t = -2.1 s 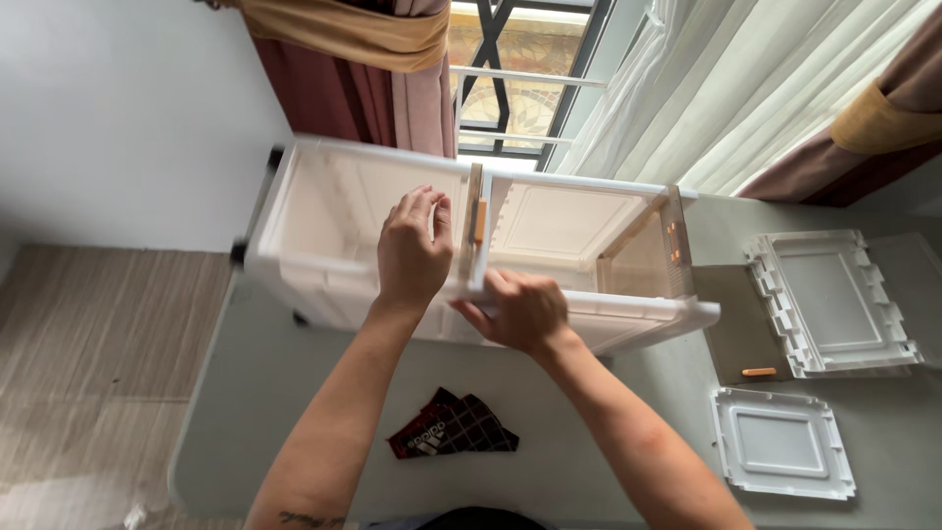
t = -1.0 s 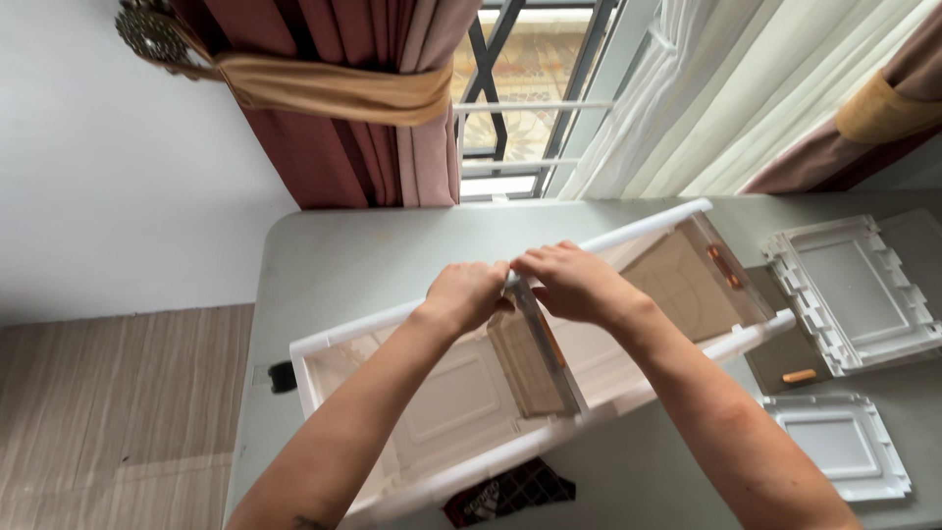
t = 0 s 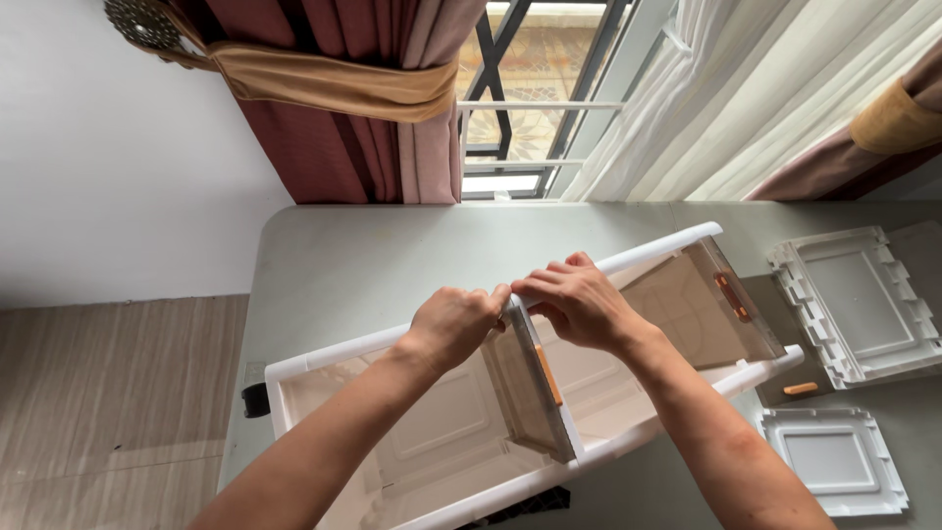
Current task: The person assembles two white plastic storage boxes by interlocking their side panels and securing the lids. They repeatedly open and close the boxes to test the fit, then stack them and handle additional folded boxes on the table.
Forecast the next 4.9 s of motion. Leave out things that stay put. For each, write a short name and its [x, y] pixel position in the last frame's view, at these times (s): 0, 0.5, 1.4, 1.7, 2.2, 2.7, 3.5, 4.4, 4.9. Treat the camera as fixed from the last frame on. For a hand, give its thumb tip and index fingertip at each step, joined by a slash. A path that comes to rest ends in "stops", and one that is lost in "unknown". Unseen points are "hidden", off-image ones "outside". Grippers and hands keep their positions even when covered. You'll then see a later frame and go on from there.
white plastic two-compartment storage box: [530, 383] [522, 384] [519, 387] [523, 389] [528, 389] [524, 389] [528, 349] [463, 340] [425, 329]
translucent brown door with orange handle: [530, 386] [527, 387] [520, 389] [524, 390] [523, 395] [520, 401] [386, 382] stops
left hand: [502, 319]/[495, 297] [500, 324]/[491, 299] [496, 318]/[484, 302] [498, 310]/[484, 301] [499, 317]/[487, 301] [482, 324]/[475, 300] [436, 421]/[434, 375] [352, 388]/[363, 358] [290, 352]/[292, 321]
right hand: [528, 309]/[515, 291] [524, 313]/[512, 293] [526, 313]/[514, 293] [530, 311]/[516, 291] [528, 318]/[518, 295] [522, 311]/[510, 293] [568, 314]/[561, 292] [501, 385]/[507, 359] [441, 380]/[424, 343]

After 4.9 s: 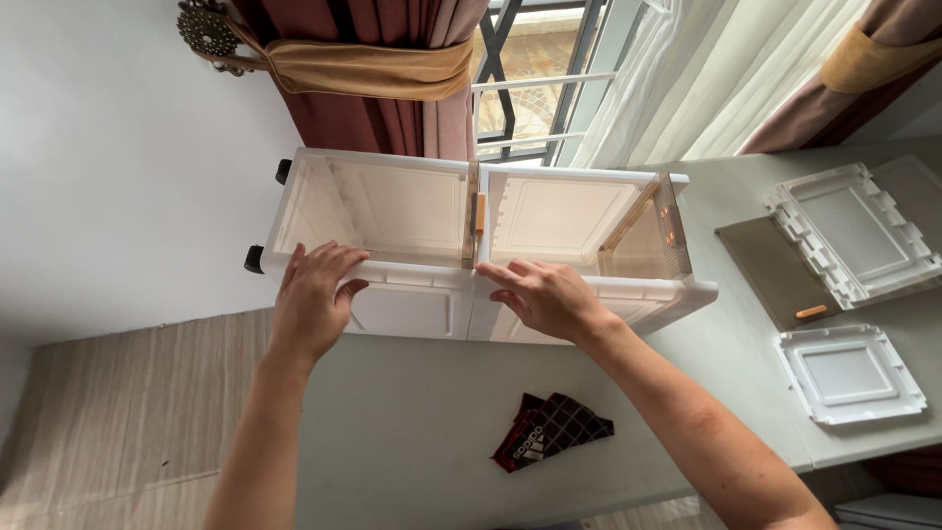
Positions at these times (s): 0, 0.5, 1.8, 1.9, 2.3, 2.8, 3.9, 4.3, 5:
translucent brown door with orange handle: [473, 221] [473, 221] [382, 212] [380, 217] [381, 219] [390, 177] [476, 162] [474, 159] [457, 163]
left hand: [364, 282]/[364, 256] [475, 277]/[452, 272] [262, 216]/[287, 227] [264, 232]/[290, 242] [263, 237]/[288, 248] [406, 235]/[404, 223] [482, 254]/[448, 277] [482, 252]/[443, 280] [468, 247]/[446, 281]
right hand: [495, 298]/[479, 265] [494, 302]/[496, 269] [491, 304]/[492, 274] [491, 303]/[492, 273] [490, 304]/[491, 274] [490, 302]/[497, 277] [471, 298]/[490, 276] [467, 298]/[498, 284] [472, 306]/[508, 289]

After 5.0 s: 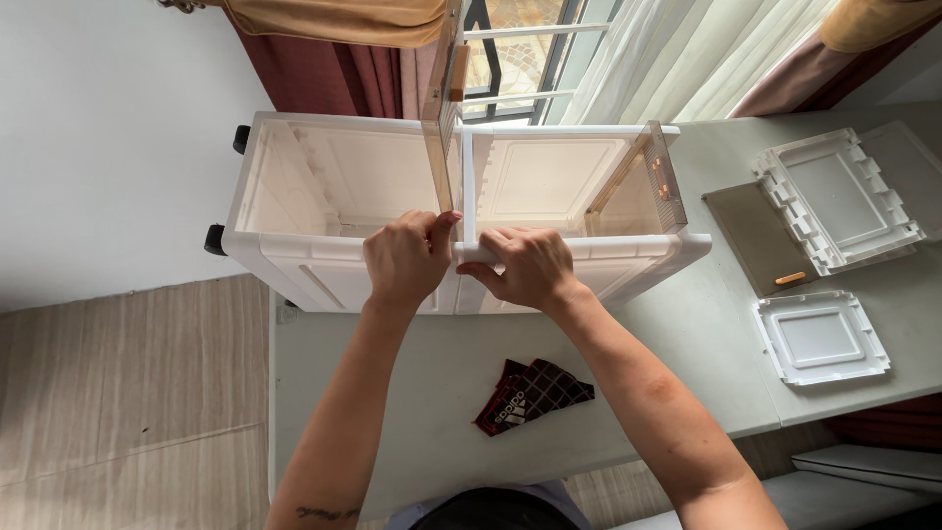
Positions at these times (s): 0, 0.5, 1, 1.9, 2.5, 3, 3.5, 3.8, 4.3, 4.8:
translucent brown door with orange handle: [445, 118] [435, 126] [428, 124] [462, 157] [456, 196] stops
left hand: [456, 209]/[433, 246] [442, 205]/[432, 242] [436, 205]/[430, 242] [483, 254]/[456, 239] [469, 254]/[448, 257] [483, 287]/[441, 260] [468, 293]/[449, 256] [472, 292]/[449, 261] [474, 287]/[442, 262] [477, 302]/[442, 271]
right hand: [459, 272]/[497, 255] [459, 271]/[497, 254] [459, 270]/[499, 255] [465, 273]/[499, 264] [467, 279]/[497, 263] [469, 284]/[491, 258] [474, 284]/[492, 261] stops

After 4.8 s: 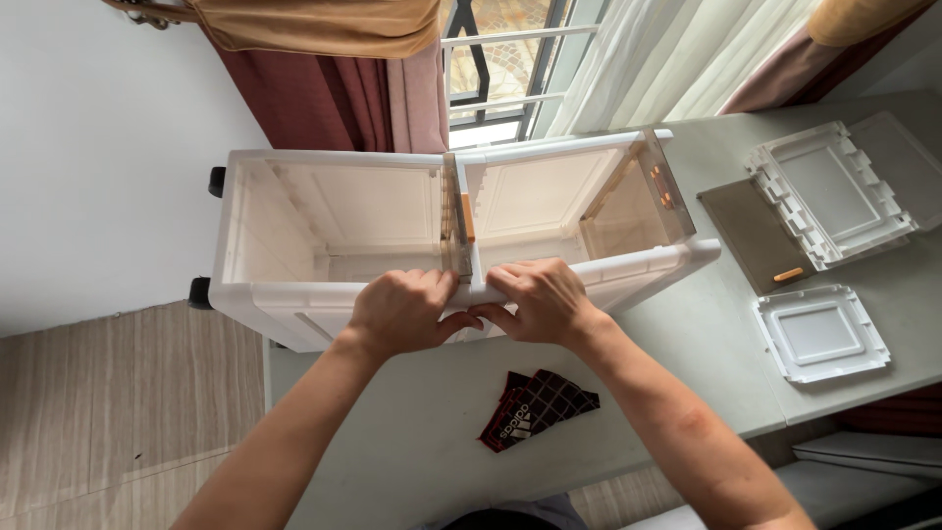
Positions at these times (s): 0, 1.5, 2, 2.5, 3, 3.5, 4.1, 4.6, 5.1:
white plastic two-compartment storage box: [464, 247] [462, 263] stops
left hand: [479, 326]/[440, 294] [474, 307]/[445, 290] [474, 310]/[443, 295] [474, 318]/[443, 304] [475, 321]/[444, 308] [474, 317]/[445, 303] [475, 316]/[446, 298] [477, 312]/[448, 292] [477, 302]/[445, 288]

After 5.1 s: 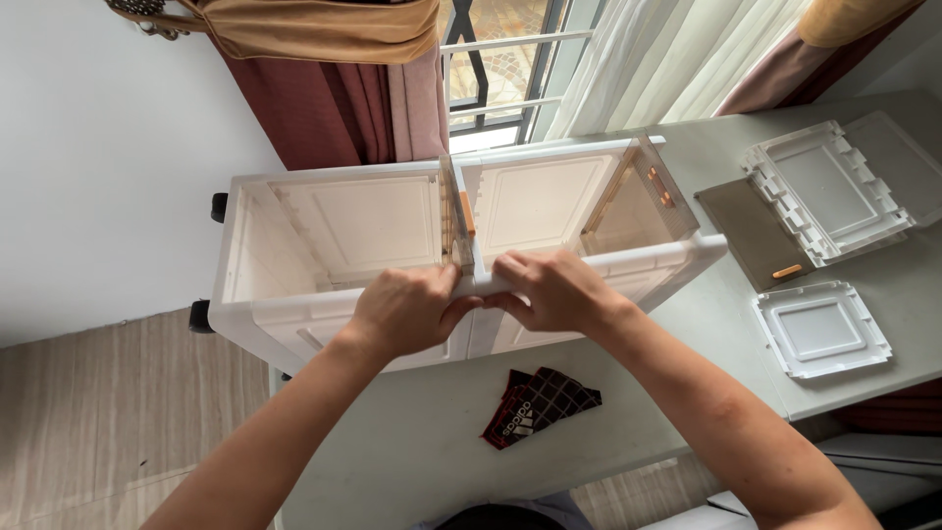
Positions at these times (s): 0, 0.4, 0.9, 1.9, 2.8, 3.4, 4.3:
white plastic two-compartment storage box: [464, 262] [483, 272] [504, 274] [485, 241] [480, 235] [484, 233] [489, 238]
left hand: [479, 299]/[447, 286] [492, 261]/[459, 251] [491, 204]/[462, 163] [486, 310]/[448, 268] [464, 324]/[457, 285] [458, 320]/[458, 285] [470, 325]/[461, 288]
right hand: [492, 305]/[507, 280] [508, 258]/[505, 235] [510, 220]/[501, 195] [484, 199]/[477, 153] [544, 304]/[537, 267] [549, 295]/[527, 269] [557, 299]/[546, 260]

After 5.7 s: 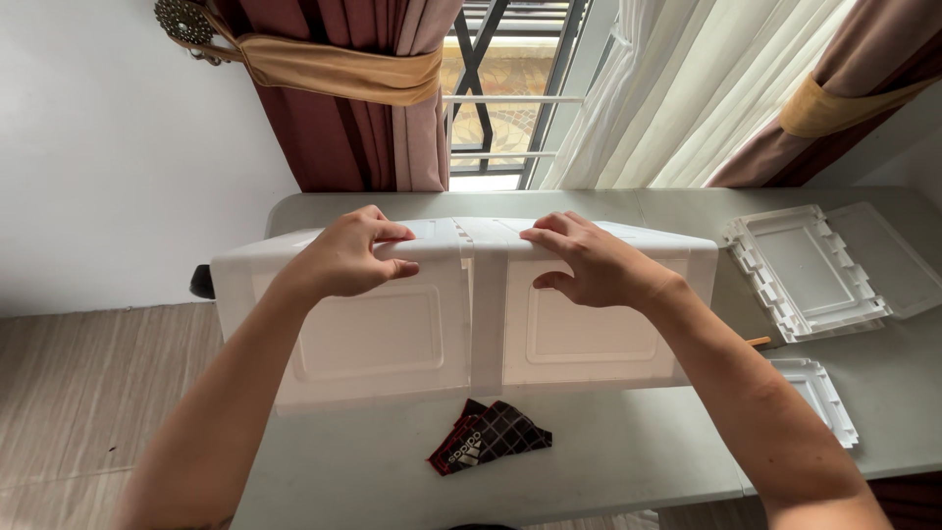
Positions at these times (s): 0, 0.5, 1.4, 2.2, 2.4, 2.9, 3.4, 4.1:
white plastic two-compartment storage box: [471, 306] [467, 283] [471, 260] [470, 239] [468, 231] [466, 223] stops
left hand: [411, 269]/[405, 240] [418, 229]/[411, 211] [448, 200]/[398, 197] [444, 168]/[394, 178] [441, 164]/[393, 175] [471, 279]/[456, 220] [450, 289]/[444, 235] [447, 281]/[437, 231]
right hand: [538, 287]/[519, 236] [531, 246]/[514, 201] [528, 227]/[504, 181] [532, 213]/[536, 180] [514, 271]/[523, 229] [520, 283]/[516, 238] [516, 281]/[517, 228] [516, 276]/[514, 224]

